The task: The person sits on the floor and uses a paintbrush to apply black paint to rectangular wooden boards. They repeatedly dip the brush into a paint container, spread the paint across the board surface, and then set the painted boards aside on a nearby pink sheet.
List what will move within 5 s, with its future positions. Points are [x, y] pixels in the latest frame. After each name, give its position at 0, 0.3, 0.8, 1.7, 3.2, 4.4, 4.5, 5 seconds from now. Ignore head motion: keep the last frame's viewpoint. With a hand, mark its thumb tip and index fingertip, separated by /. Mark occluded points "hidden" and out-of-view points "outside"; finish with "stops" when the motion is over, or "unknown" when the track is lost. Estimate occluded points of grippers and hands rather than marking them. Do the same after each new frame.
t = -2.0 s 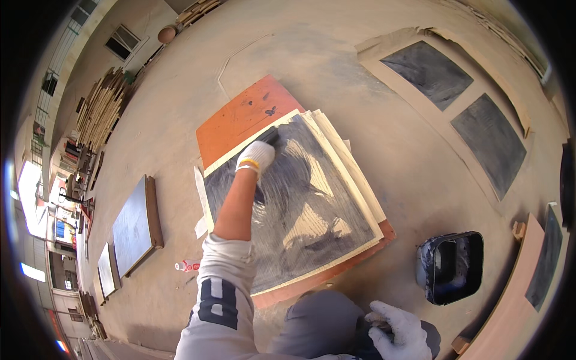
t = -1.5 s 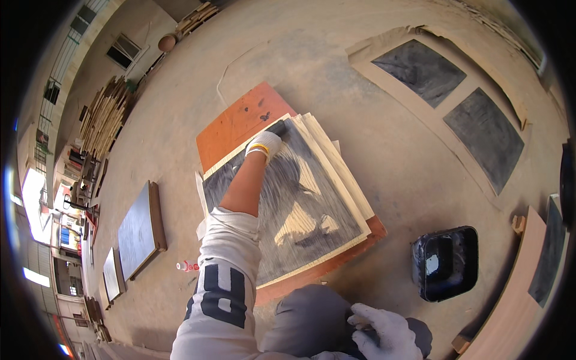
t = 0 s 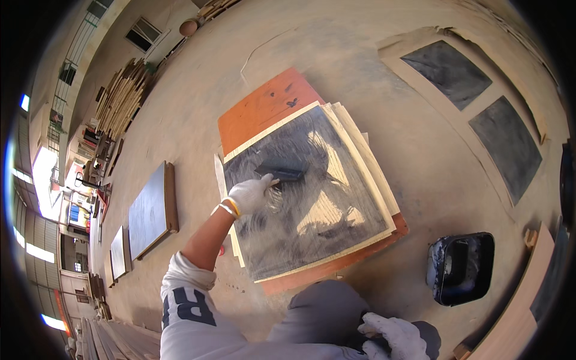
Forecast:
wide paintbrush with wooden handle: [276, 175] [267, 167] [314, 166] [297, 155] [304, 206] [247, 203] [251, 183] [257, 232]
left hand: [268, 187]/[268, 180] [256, 179]/[258, 170] [289, 171]/[302, 159] [280, 166]/[293, 156] [290, 230]/[296, 213] [237, 212]/[241, 200] [242, 192]/[244, 181] [243, 247]/[245, 233]
right hand: [372, 342]/[373, 317] [368, 347]/[368, 322] [369, 350]/[372, 324] outside/[377, 338] outside/[376, 338] [370, 357]/[374, 332] [367, 358]/[366, 335] [364, 356]/[361, 331]

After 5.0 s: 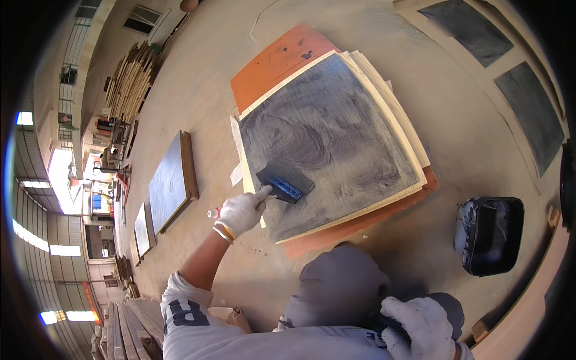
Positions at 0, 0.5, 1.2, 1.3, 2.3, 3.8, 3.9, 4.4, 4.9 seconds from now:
wide paintbrush with wooden handle: [279, 188] [263, 158] [254, 160] [253, 175] [268, 166] [250, 190] [242, 184] [226, 179] [230, 154]
thin wooden board painted black: [324, 148] [324, 148] [324, 148] [324, 148] [324, 148] [316, 153] [316, 154] [331, 149] [360, 139]
left hand: [264, 204]/[267, 190] [259, 168]/[258, 159] [246, 175]/[246, 163] [249, 183]/[247, 172] [259, 179]/[262, 166] [263, 211]/[259, 212] [255, 205]/[253, 208] [246, 196]/[249, 196] [249, 174]/[249, 174]
right hand: [393, 329]/[393, 300] [408, 317]/[409, 287] [403, 317]/[400, 289] [407, 314]/[408, 284] [407, 319]/[409, 288] [422, 198]/[427, 171] [416, 211]/[422, 186] [413, 189]/[414, 195] [472, 166]/[449, 185]

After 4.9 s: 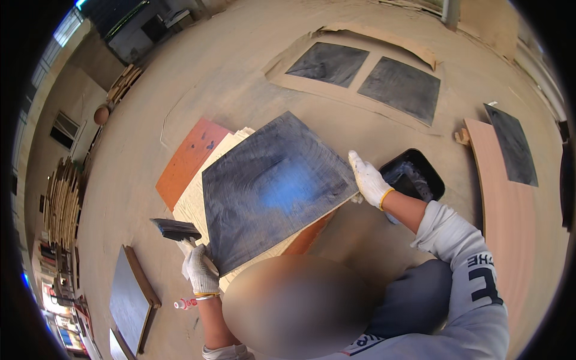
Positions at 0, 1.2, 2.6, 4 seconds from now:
wide paintbrush with wooden handle: [179, 234] [437, 117] [431, 119] [435, 119]
thin wooden board painted black: [273, 186] [477, 151] [477, 144] [479, 143]
left hand: [200, 247]/[200, 247] [445, 140]/[442, 143] [436, 132]/[434, 131] [441, 130]/[439, 129]
right hand: [352, 151]/[350, 177] [518, 179]/[505, 184] [478, 181]/[490, 182] [483, 176]/[491, 178]

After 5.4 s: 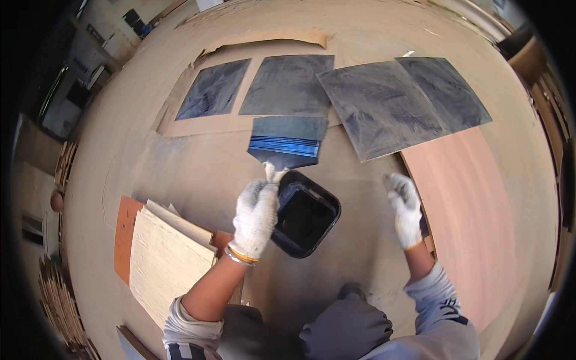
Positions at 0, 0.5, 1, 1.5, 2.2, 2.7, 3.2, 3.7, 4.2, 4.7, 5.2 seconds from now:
wide paintbrush with wooden handle: [282, 155] [326, 188] [313, 200] [316, 212] [321, 216] [322, 208] [333, 187] [165, 254] [160, 250] [153, 251] [179, 241]
left hand: [274, 181]/[275, 189] [338, 228]/[342, 219] [245, 248]/[260, 241] [176, 314]/[177, 307] [191, 318]/[181, 312] [195, 350]/[186, 347] [195, 340]/[191, 337] [199, 331]/[188, 332] [196, 331]/[187, 330] [200, 331]/[192, 327] [200, 334]/[193, 330]
right hand: [390, 195]/[391, 178] [333, 247]/[341, 219] [339, 214]/[342, 200] [327, 208]/[329, 205] [332, 206]/[335, 205] [336, 200]/[325, 194] [359, 187]/[350, 189] [178, 264]/[179, 248] [167, 251]/[164, 242] [159, 251]/[155, 243] [188, 243]/[183, 233]

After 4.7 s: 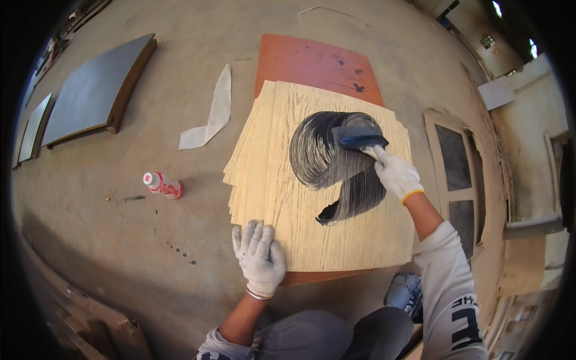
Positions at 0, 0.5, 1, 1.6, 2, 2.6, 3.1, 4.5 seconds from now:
wide paintbrush with wooden handle: [364, 142] [393, 194] [392, 172] [388, 130] [331, 110] [310, 146] [315, 245] [307, 150]
left hand: [271, 244]/[270, 228] [264, 244]/[265, 231] [261, 243]/[262, 230] [264, 244]/[264, 231] [267, 244]/[268, 231] [268, 242]/[268, 229] [242, 272]/[245, 260] [248, 296]/[246, 285]
right hand: [378, 164]/[377, 149] [405, 219]/[405, 203] [402, 192]/[400, 179] [397, 141]/[395, 140] [340, 123]/[339, 122] [334, 166]/[328, 150] [344, 267]/[334, 248] [335, 154]/[328, 142]

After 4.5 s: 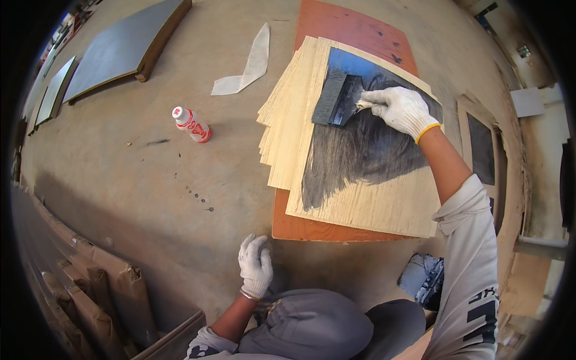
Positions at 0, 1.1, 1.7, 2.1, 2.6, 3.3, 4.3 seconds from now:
wide paintbrush with wooden handle: [347, 102] [330, 169] [368, 181] [385, 166] [344, 189] [367, 183] [414, 201]
left hand: [264, 251]/[264, 239] [253, 245]/[255, 234] [248, 244]/[249, 232] [246, 241]/[248, 229] [248, 244]/[251, 232] [251, 246]/[254, 234] [283, 204]/[265, 179]
right hand: [375, 109]/[368, 97] [361, 181]/[352, 169] [403, 192]/[396, 177] [416, 154]/[412, 151] [350, 160]/[349, 153] [371, 155]/[369, 148] [426, 179]/[424, 172]

